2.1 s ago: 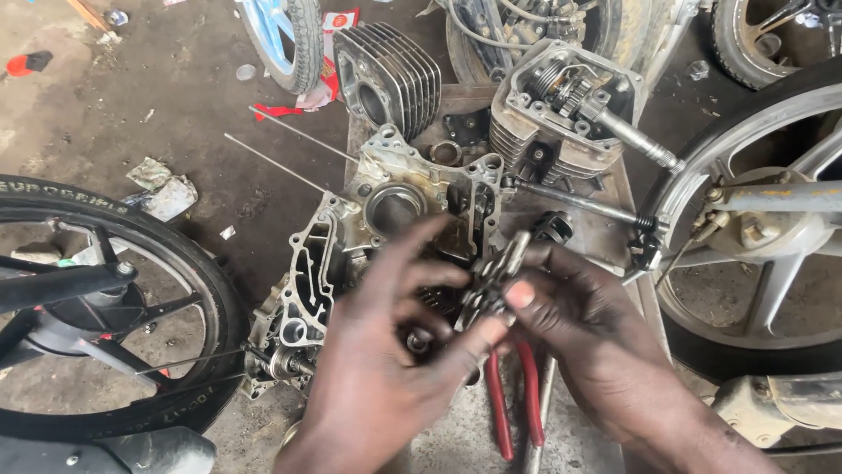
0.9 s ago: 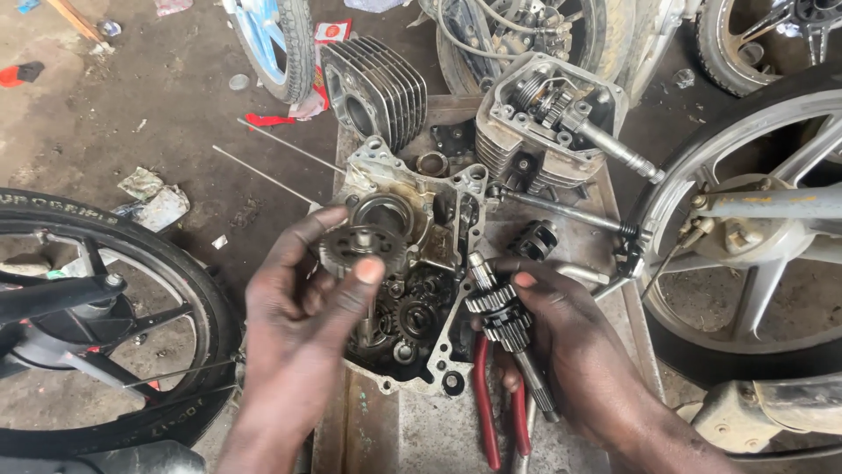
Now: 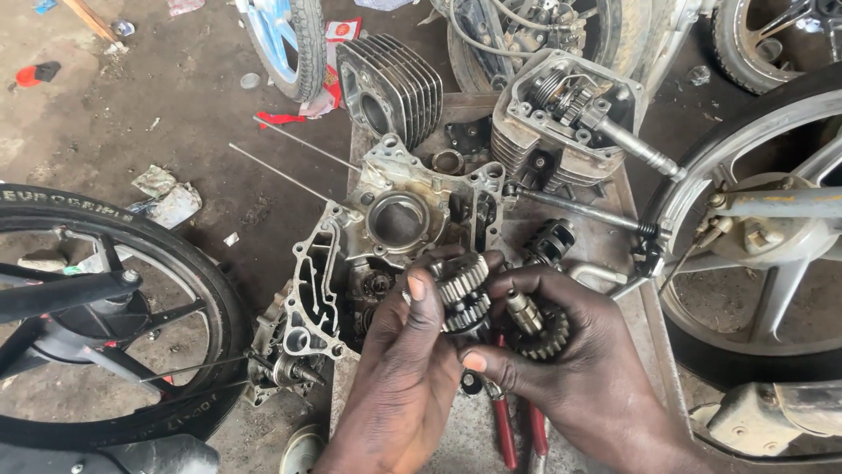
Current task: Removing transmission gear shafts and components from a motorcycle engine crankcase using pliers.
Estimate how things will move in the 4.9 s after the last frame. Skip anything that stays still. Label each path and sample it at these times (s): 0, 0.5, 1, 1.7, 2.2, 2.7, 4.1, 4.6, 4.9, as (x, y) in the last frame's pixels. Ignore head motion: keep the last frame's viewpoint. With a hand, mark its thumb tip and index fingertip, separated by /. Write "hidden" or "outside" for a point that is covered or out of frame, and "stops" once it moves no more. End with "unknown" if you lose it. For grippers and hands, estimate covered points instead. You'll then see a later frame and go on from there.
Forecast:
splined transmission shaft with gear cluster: (537, 329) (549, 324) (525, 338) (547, 297) (543, 301) (535, 320) stops
transmission shaft with large perforated gear: (464, 300) (467, 300) (446, 321) (314, 263) (318, 291) (343, 303) hidden hidden hidden
medium steel gear: (434, 313) (434, 313) (434, 313) (434, 313) (434, 313) (434, 313) hidden (436, 319) (427, 285)
left hand: (419, 278)/(472, 247) (486, 310)/(473, 263) (476, 314)/(477, 299) (290, 224)/(287, 253) (354, 286)/(325, 281) (374, 300)/(362, 274) (396, 340)/(429, 326) (414, 371)/(429, 317) (405, 318)/(420, 270)
right hand: (467, 357)/(485, 295) (475, 342)/(511, 297) (469, 374)/(509, 304) (507, 284)/(510, 295) (498, 298)/(502, 301) (557, 296)/(515, 271) (558, 314)/(514, 262) (560, 304)/(518, 260) (553, 301)/(511, 265)

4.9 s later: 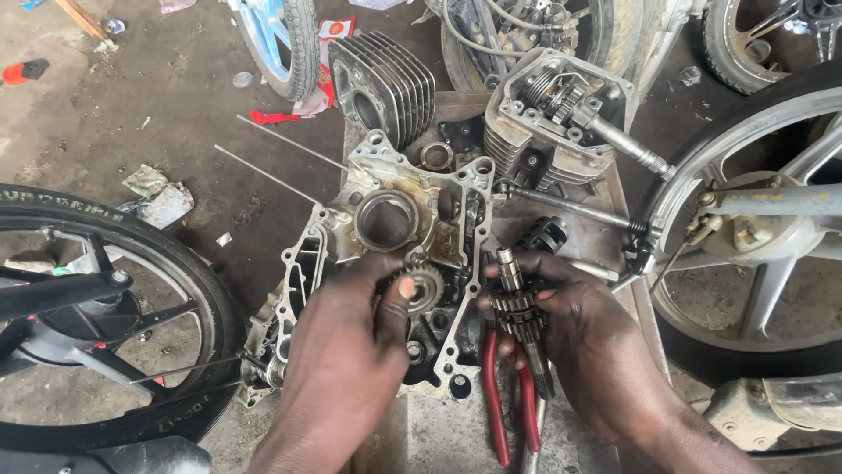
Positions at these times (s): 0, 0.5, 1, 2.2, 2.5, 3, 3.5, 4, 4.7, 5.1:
splined transmission shaft with gear cluster: (522, 317) (505, 318) (484, 317) (503, 330) (512, 335) (516, 337) (509, 311) (522, 278) (507, 286) (502, 286)
medium steel gear: (418, 287) (408, 260) (445, 274) (465, 304) (454, 309) (458, 319) (423, 268) (402, 304) (411, 330) hidden
left hand: (397, 320)/(412, 272) (396, 268)/(413, 253) (438, 296)/(446, 267) (458, 325)/(466, 291) (464, 345)/(465, 265) (462, 346)/(486, 268) (414, 303)/(414, 215) (412, 327)/(423, 275) (413, 344)/(423, 302) (425, 359)/(444, 286)
right hand: (544, 303)/(502, 266) (500, 317)/(492, 272) (462, 348)/(499, 301) (464, 359)/(492, 305) (467, 364)/(495, 300) (481, 364)/(504, 302) (484, 346)/(508, 288) (510, 305)/(528, 264) (499, 314)/(510, 273) (493, 316)/(506, 277)

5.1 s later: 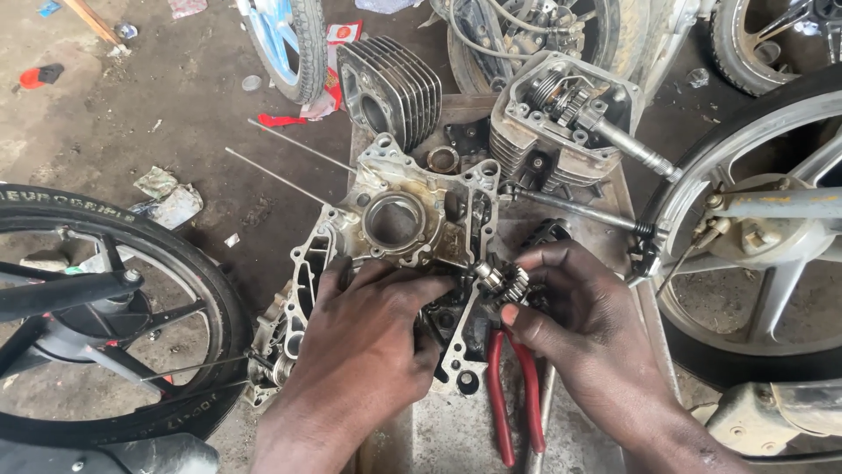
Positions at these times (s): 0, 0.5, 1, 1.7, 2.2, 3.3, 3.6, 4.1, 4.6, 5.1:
splined transmission shaft with gear cluster: (508, 283) (514, 278) (503, 289) (507, 281) (507, 284) (536, 291) (533, 284) (543, 286) (532, 277) (537, 270)
small steel pinion gear: hidden hidden (435, 294) (437, 281) (437, 279) (431, 260) (434, 262) (439, 268) (439, 267) (444, 272)
left hand: (432, 355)/(450, 283) (436, 351)/(463, 292) (467, 318)/(463, 277) (440, 277)/(439, 245) (435, 279)/(456, 251) (436, 267)/(444, 234) (436, 271)/(447, 235) (439, 272)/(446, 236) (425, 291)/(450, 237) (418, 303)/(454, 239)
right hand: (499, 313)/(512, 274) (502, 304)/(517, 268) (490, 316)/(501, 283) (498, 310)/(511, 273) (498, 312)/(509, 275) (554, 267)/(516, 258) (551, 263)/(516, 263) (568, 254)/(530, 249) (538, 282)/(519, 246) (527, 284)/(544, 230)

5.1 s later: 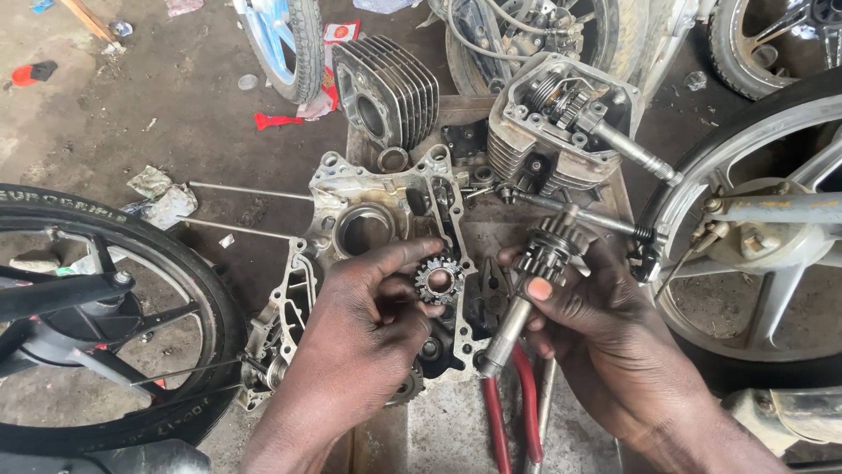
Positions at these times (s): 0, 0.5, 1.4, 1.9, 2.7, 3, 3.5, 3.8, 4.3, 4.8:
splined transmission shaft with gear cluster: (535, 278) (543, 269) (543, 261) (521, 280) (510, 294) (508, 294) (506, 302) (508, 300) (513, 298) (533, 280)
small steel pinion gear: (439, 279) (438, 272) (442, 270) (461, 282) (465, 306) (457, 303) (449, 315) (443, 314) (435, 317) (421, 301)
left hand: (413, 311)/(450, 245) (415, 302)/(445, 240) (450, 300)/(447, 254) (474, 320)/(458, 264) (490, 340)/(483, 272) (481, 331)/(479, 277) (478, 345)/(476, 318) (474, 339)/(471, 311) (485, 331)/(468, 315) (453, 326)/(460, 298)
right hand: (525, 292)/(543, 236) (547, 285)/(561, 235) (537, 290)/(560, 228) (523, 305)/(527, 243) (511, 312)/(505, 262) (524, 297)/(510, 257) (509, 311)/(496, 275) (513, 306)/(506, 269) (522, 298)/(505, 267) (551, 271)/(544, 248)

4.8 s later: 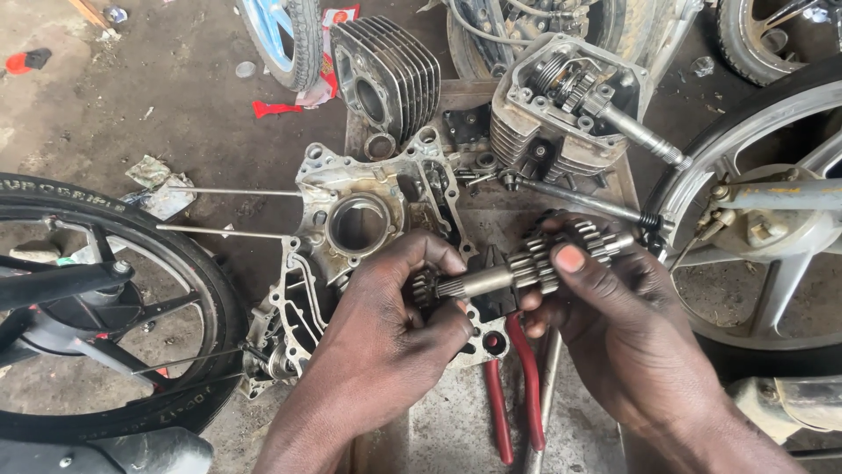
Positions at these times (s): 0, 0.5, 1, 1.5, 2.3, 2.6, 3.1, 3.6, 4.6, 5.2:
splined transmission shaft with gear cluster: (539, 265) (555, 250) (548, 259) (551, 256) (553, 276) (553, 262) (537, 262) (550, 282) (528, 288) (534, 312)
small steel pinion gear: (424, 287) (422, 286) (420, 279) (418, 282) (443, 281) (432, 269) (389, 264) (385, 256) (331, 232) (251, 278)
left hand: (457, 312)/(464, 284) (412, 299)/(454, 282) (414, 279)/(450, 267) (413, 285)/(448, 262) (424, 277)/(464, 243) (423, 269)/(437, 236) (379, 237)/(377, 217) (371, 247)/(371, 227) (314, 232)/(316, 220) (253, 307)/(219, 260)
right hand: (558, 255)/(551, 232) (587, 238)/(563, 235) (576, 244)/(551, 230) (581, 246)/(559, 227) (586, 243)/(553, 236) (593, 252)/(568, 235) (570, 245)/(563, 232) (580, 223)/(531, 228) (510, 274)/(494, 248) (508, 295)/(507, 243)

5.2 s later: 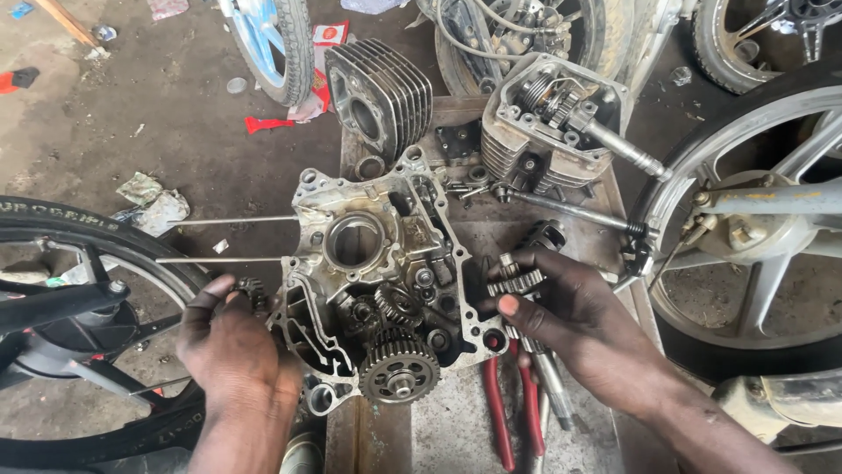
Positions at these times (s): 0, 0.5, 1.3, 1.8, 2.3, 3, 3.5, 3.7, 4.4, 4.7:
splined transmission shaft with gear cluster: (529, 323) (507, 374) (529, 263) (516, 252) stops
transmission shaft with large perforated gear: (396, 365) (396, 365) (396, 365) (396, 365) (396, 365) (396, 365) (396, 365) (391, 407) (401, 399) (430, 343)
small steel pinion gear: (251, 296) (260, 268) (297, 262) (296, 263) (292, 261) (306, 253) (306, 254) (308, 253) (307, 251) (316, 253)
aluminium crankcase half with long studs: (382, 280) (383, 298) (409, 304) stops
left hand: (253, 325)/(220, 280) (251, 275)/(239, 247) (286, 260)/(280, 241) (284, 260)/(281, 241) (280, 259)/(276, 240) (291, 246)/(293, 230) (290, 247)/(293, 229) (291, 244)/(296, 228) (298, 243)/(301, 228) (310, 244)/(320, 232)
right hand: (503, 307)/(501, 256) (479, 393)/(459, 338) (509, 309)/(511, 218) (524, 281)/(509, 221) (526, 288)/(511, 222) (434, 369)/(409, 325) (419, 398)/(399, 347) (385, 468)/(389, 360) (421, 432)/(396, 366) (459, 364)/(430, 317)

